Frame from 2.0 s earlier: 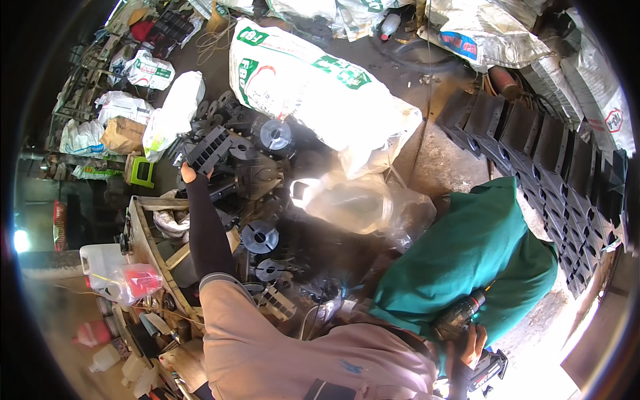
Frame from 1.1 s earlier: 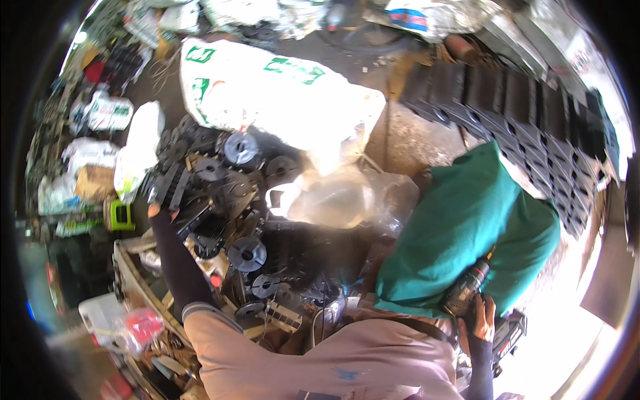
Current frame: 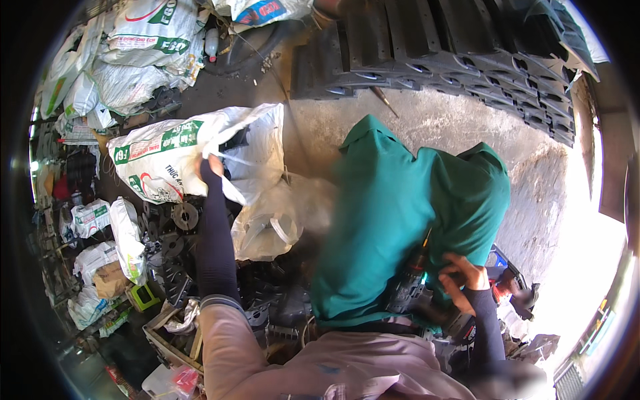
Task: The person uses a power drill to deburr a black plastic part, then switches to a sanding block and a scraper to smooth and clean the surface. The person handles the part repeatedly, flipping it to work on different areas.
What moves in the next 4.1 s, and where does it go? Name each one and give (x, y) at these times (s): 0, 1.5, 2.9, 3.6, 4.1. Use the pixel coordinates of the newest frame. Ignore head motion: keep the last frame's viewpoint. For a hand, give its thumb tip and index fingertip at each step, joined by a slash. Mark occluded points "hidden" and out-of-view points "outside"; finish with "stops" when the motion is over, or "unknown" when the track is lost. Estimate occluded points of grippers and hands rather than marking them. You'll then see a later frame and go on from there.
left hand: (217, 151)/(207, 147) (245, 156)/(239, 150) (249, 150)/(246, 146) (311, 178)/(310, 175) (261, 167)/(258, 164)
right hand: (446, 277)/(447, 253) (437, 268)/(435, 253) (433, 266)/(432, 244) (447, 274)/(444, 254) (445, 273)/(438, 256)

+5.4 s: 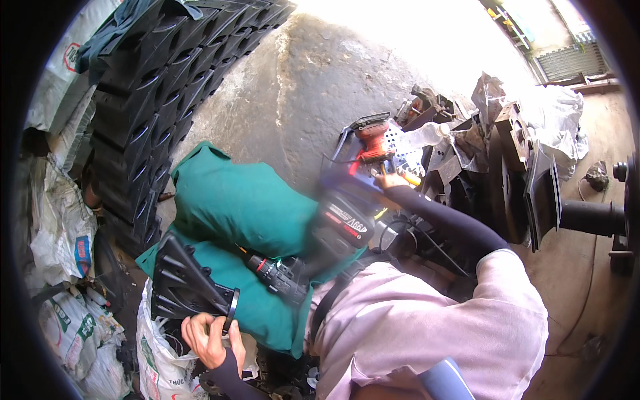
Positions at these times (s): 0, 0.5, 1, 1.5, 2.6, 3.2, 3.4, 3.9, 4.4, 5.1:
black fan-shaped plastic part: (188, 285) (193, 293) (199, 295) (178, 322) (201, 325) (178, 330) (157, 304) (153, 291) (173, 302) (176, 302)
yellow utility knife: (408, 178) (412, 175) (415, 174) (415, 173) (197, 269) (237, 261) (195, 255) (206, 289) (221, 298) (212, 287)
left hand: (233, 325)/(221, 323) (217, 314)/(181, 317) (190, 315)/(178, 305) (177, 350)/(166, 340) (201, 354)/(185, 342) (182, 367)/(167, 353) (155, 344)/(152, 323) (149, 328)/(149, 306) (161, 345)/(158, 324) (160, 346)/(150, 332)
right hand: (372, 192)/(375, 182) (390, 183)/(390, 171) (394, 183)/(390, 173) (389, 181)/(384, 174) (202, 279)/(198, 233) (191, 237)/(192, 223) (185, 262)/(179, 237) (211, 306)/(189, 268) (227, 305)/(204, 268) (218, 294)/(195, 262)

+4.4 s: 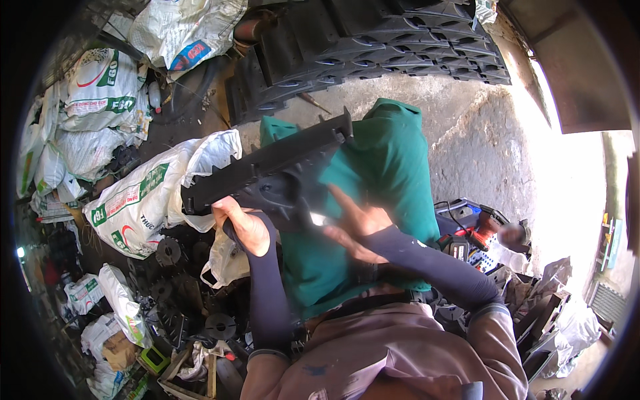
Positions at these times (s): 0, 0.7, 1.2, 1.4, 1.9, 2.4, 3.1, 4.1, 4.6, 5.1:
black fan-shaped plastic part: (275, 178) (270, 180) (268, 180) (266, 180) (264, 183) (259, 187) (220, 218) (324, 157) (349, 164) (344, 155)
yellow utility knife: (338, 224) (336, 209) (336, 211) (333, 215) (333, 213) (333, 208) (345, 197) (389, 226) (425, 194) (386, 194)
left hand: (215, 196)/(229, 177) (209, 194)/(205, 172) (207, 196)/(205, 173) (207, 194)/(203, 172) (204, 196)/(205, 172) (204, 195)/(205, 174) (214, 185)/(227, 180) (231, 188)/(242, 194) (322, 181)/(313, 167) (351, 198)/(282, 158)
right hand: (328, 232)/(336, 186) (326, 216)/(331, 174) (328, 220)/(327, 180) (330, 221)/(328, 188) (331, 218)/(327, 191) (332, 214)/(318, 192) (341, 183)/(336, 176) (375, 193)/(376, 183) (416, 203)/(420, 184) (380, 203)/(383, 186)

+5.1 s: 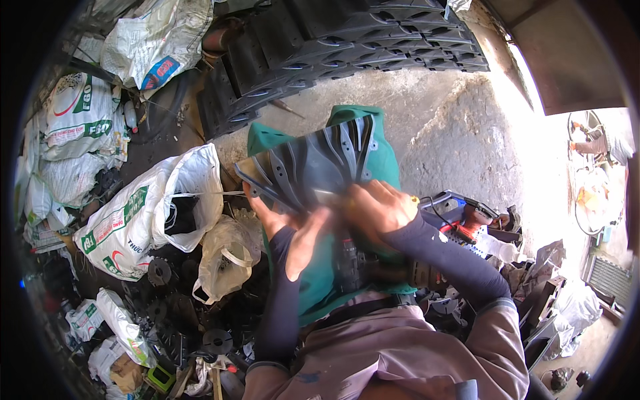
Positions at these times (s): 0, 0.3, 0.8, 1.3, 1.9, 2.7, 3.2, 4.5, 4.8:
black fan-shaped plastic part: (312, 168) (301, 165) (301, 164) (302, 163) (306, 161) (331, 167) (342, 167) (311, 189) (316, 161)
black fan-shaped plastic part: hidden hidden hidden hidden hidden hidden (255, 189) (219, 275) (265, 274)
yellow utility knife: (360, 203) (350, 195) (350, 179) (348, 191) (348, 194) (376, 206) (385, 197) (356, 226) (304, 252)
left hand: (324, 211)/(251, 177) (318, 209)/(247, 177) (315, 190)/(248, 187) (318, 189)/(252, 184) (323, 192)/(265, 182) (277, 210)/(271, 208) (262, 203)/(263, 207) (200, 297)/(197, 282) (223, 276)/(234, 230)
right hand: (355, 213)/(355, 196) (350, 205)/(354, 195) (347, 193)/(355, 181) (345, 200)/(349, 189) (348, 204)/(350, 191) (363, 213)/(382, 186) (370, 200)/(380, 166) (346, 256)/(335, 184) (305, 282)/(260, 198)

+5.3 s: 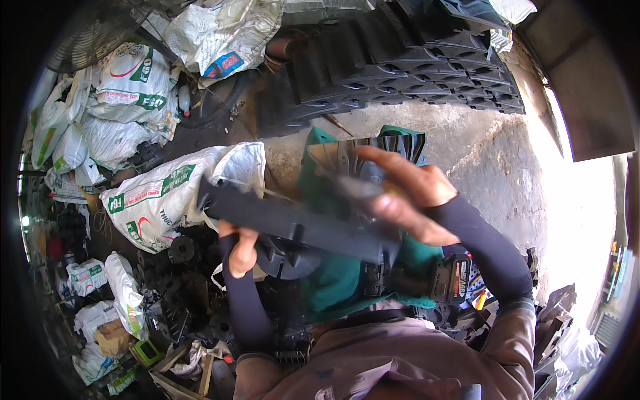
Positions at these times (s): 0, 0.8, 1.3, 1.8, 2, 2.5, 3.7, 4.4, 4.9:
black fan-shaped plastic part: (295, 232) (298, 245) (274, 183) (317, 145) (318, 140) (309, 167) (284, 173) (279, 185) (274, 190)
yellow utility knife: (382, 192) (378, 183) (423, 207) (400, 220) (401, 218) (381, 231) (371, 232) (367, 224) (366, 224)
left hand: (252, 231)/(255, 209) (256, 249)/(248, 240) (216, 209)/(241, 183) (263, 157)/(297, 151) (265, 153)/(300, 154) (242, 200)/(264, 209) (215, 214)/(219, 174) (220, 218)/(206, 183) (205, 212)/(202, 177)
right hand: (376, 214)/(368, 156) (375, 194)/(375, 169) (408, 181)/(392, 159) (385, 183)/(371, 181) (389, 176)/(373, 178) (371, 239)/(376, 180) (361, 241)/(355, 189) (357, 238)/(346, 192) (360, 236)/(343, 199)

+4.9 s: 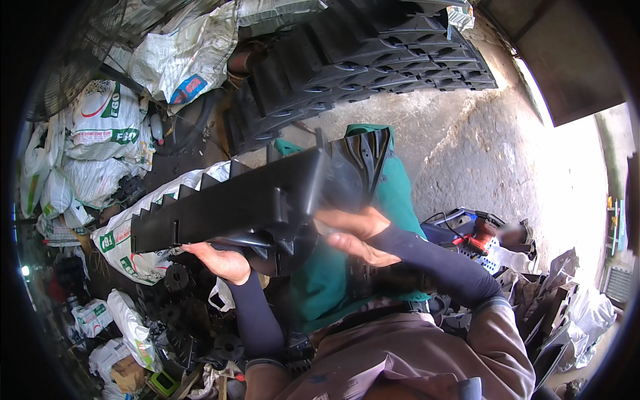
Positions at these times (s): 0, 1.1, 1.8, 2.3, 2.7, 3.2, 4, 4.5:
black fan-shaped plastic part: (245, 210) (236, 196) (235, 171) (216, 233) (241, 197) (259, 194) stops
yellow utility knife: (336, 231) (329, 231) (333, 257) (307, 265) (324, 218) (306, 222) (315, 219) (315, 217)
left hand: (182, 242)/(175, 208) (179, 227)/(183, 193) (206, 209)/(244, 174) (226, 283)/(229, 240) (257, 238)/(265, 219) (293, 235)/(294, 205) (283, 227)/(299, 209) (293, 226)/(291, 204)
right hand: (330, 244)/(310, 210) (331, 241)/(311, 219) (293, 239)/(286, 212) (281, 271)/(286, 233) (327, 244)/(321, 204) (308, 234)/(311, 171) (311, 234)/(325, 177) (312, 231)/(327, 194)

